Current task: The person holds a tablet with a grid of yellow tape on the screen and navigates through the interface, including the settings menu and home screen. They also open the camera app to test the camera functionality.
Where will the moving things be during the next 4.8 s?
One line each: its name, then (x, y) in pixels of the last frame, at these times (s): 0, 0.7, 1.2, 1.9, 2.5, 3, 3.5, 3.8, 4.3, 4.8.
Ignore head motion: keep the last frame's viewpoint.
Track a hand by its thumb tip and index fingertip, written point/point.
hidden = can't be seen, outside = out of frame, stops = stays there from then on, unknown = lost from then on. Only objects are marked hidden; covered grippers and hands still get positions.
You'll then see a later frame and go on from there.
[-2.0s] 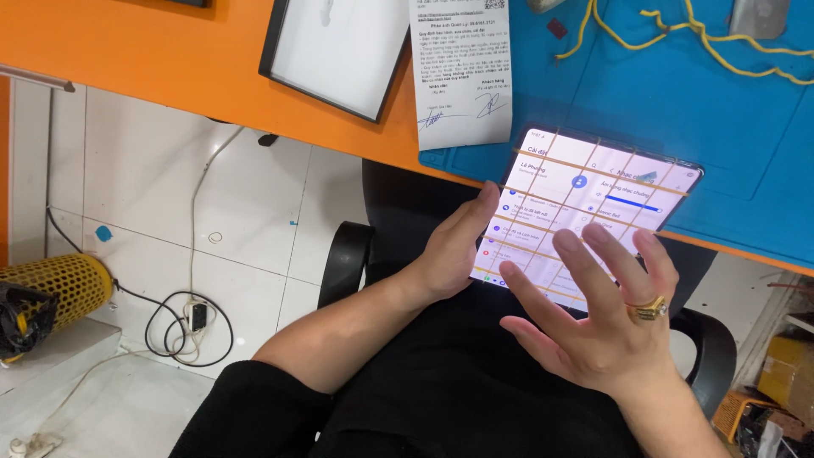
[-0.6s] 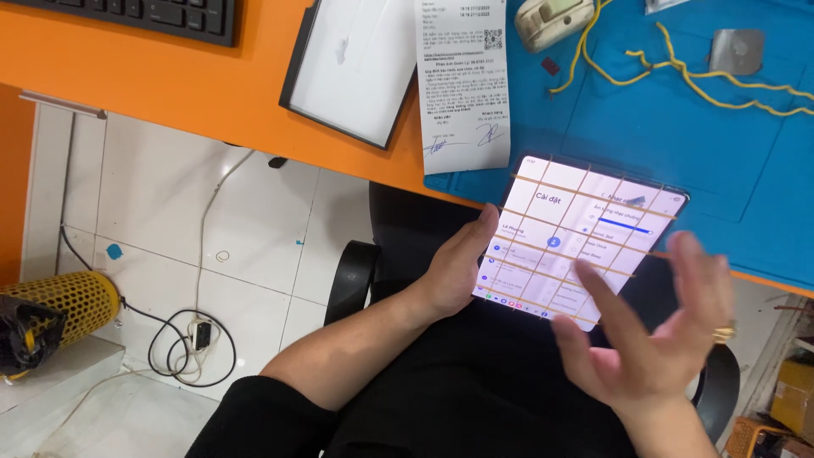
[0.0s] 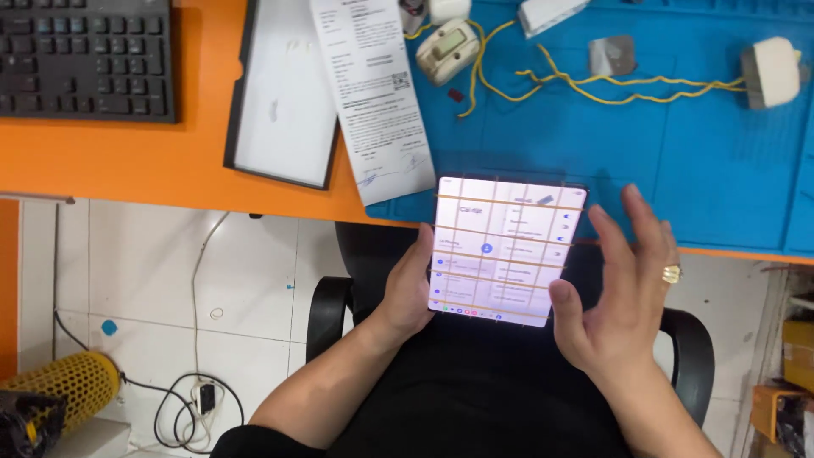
right hand: (559, 283)/(596, 212) (554, 287)/(592, 206) (555, 306)/(588, 209) (555, 313)/(580, 214) (560, 317)/(579, 238) (563, 316)/(580, 232) (603, 308)/(602, 235) (544, 353)/(538, 306) (594, 323)/(590, 250) (583, 325)/(585, 252)

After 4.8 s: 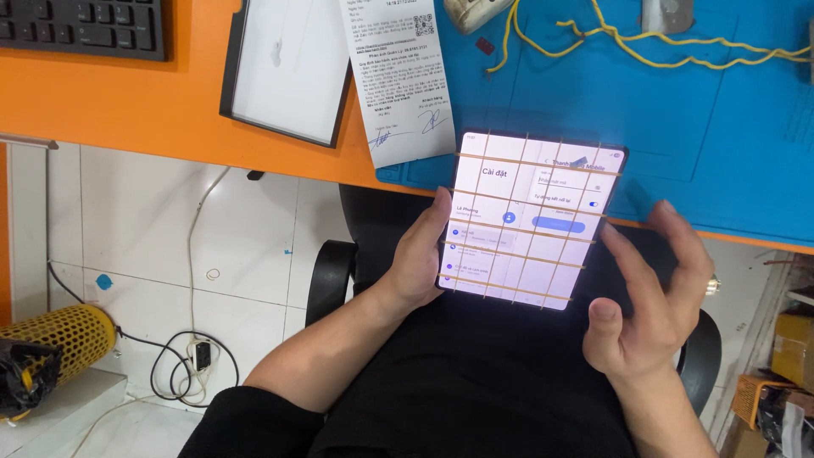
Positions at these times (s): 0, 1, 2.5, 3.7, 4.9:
left hand: (441, 196)/(491, 192) (444, 195)/(495, 197) (447, 198)/(496, 204) (449, 197)/(501, 206) (452, 198)/(502, 207)
right hand: (607, 310)/(613, 231) (603, 353)/(590, 268) (613, 309)/(629, 212) (612, 362)/(583, 271) (528, 364)/(522, 284)

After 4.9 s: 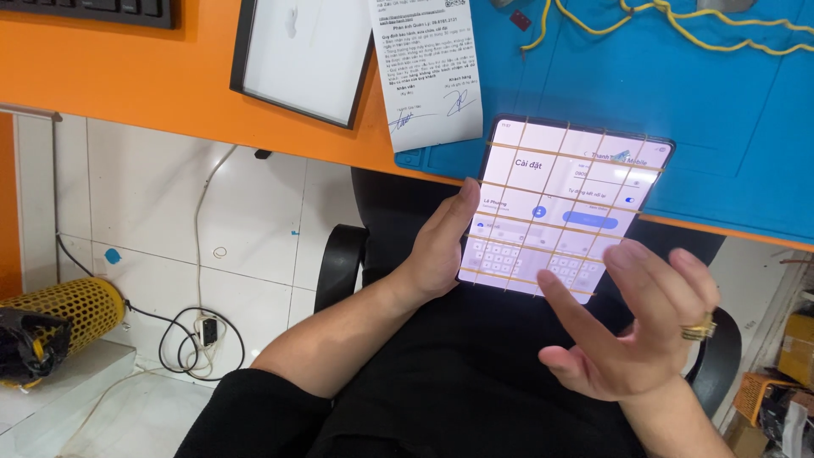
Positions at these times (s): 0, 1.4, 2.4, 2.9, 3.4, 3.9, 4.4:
right hand: (549, 365)/(544, 280) (563, 372)/(556, 280) (620, 354)/(610, 269) (560, 359)/(554, 274) (564, 358)/(559, 271) (547, 362)/(543, 272) (600, 384)/(582, 289)

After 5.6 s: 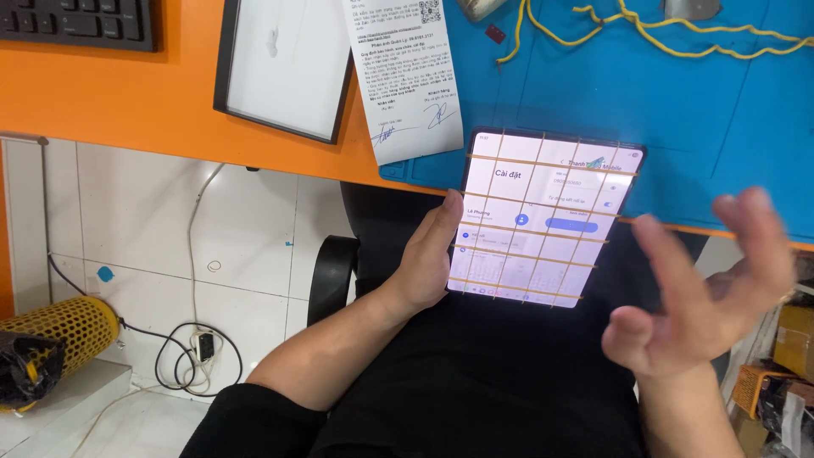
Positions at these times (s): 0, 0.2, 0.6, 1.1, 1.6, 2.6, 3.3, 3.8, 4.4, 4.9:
foldable tablet with yellow grid: (542, 219) (540, 219) (547, 217) (549, 218) (545, 217) (543, 216) (546, 218) (547, 219) (547, 217) (495, 217)
left hand: (454, 198)/(505, 204) (454, 198)/(506, 203) (458, 194)/(508, 210) (464, 192)/(520, 203) (461, 190)/(523, 202) (460, 195)/(516, 206) (459, 196)/(513, 195) (462, 197)/(514, 202) (463, 197)/(513, 205) (431, 189)/(472, 184)
right hand: (634, 324)/(646, 218) (657, 292)/(686, 184) (597, 308)/(621, 228) (495, 313)/(496, 275) (491, 310)/(493, 275) (575, 317)/(603, 232) (495, 323)/(505, 256) (503, 316)/(516, 239) (574, 304)/(598, 240) (584, 292)/(615, 230)

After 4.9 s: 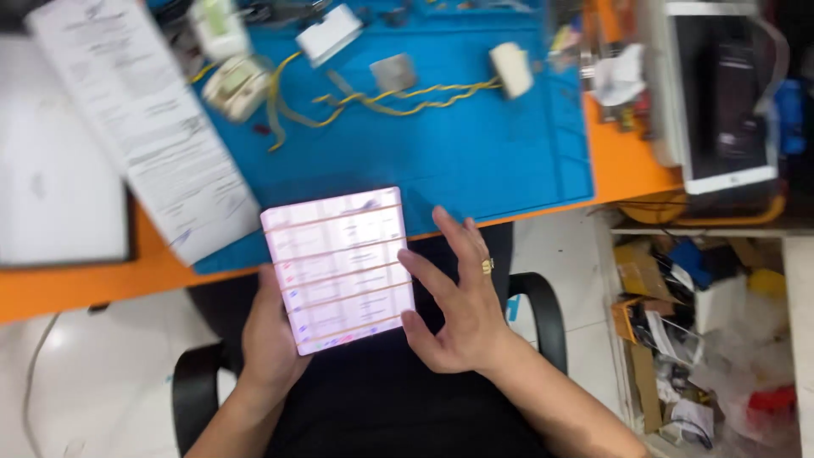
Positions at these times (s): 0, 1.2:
right hand: (411, 308)/(410, 252) (750, 131)/(765, 113)

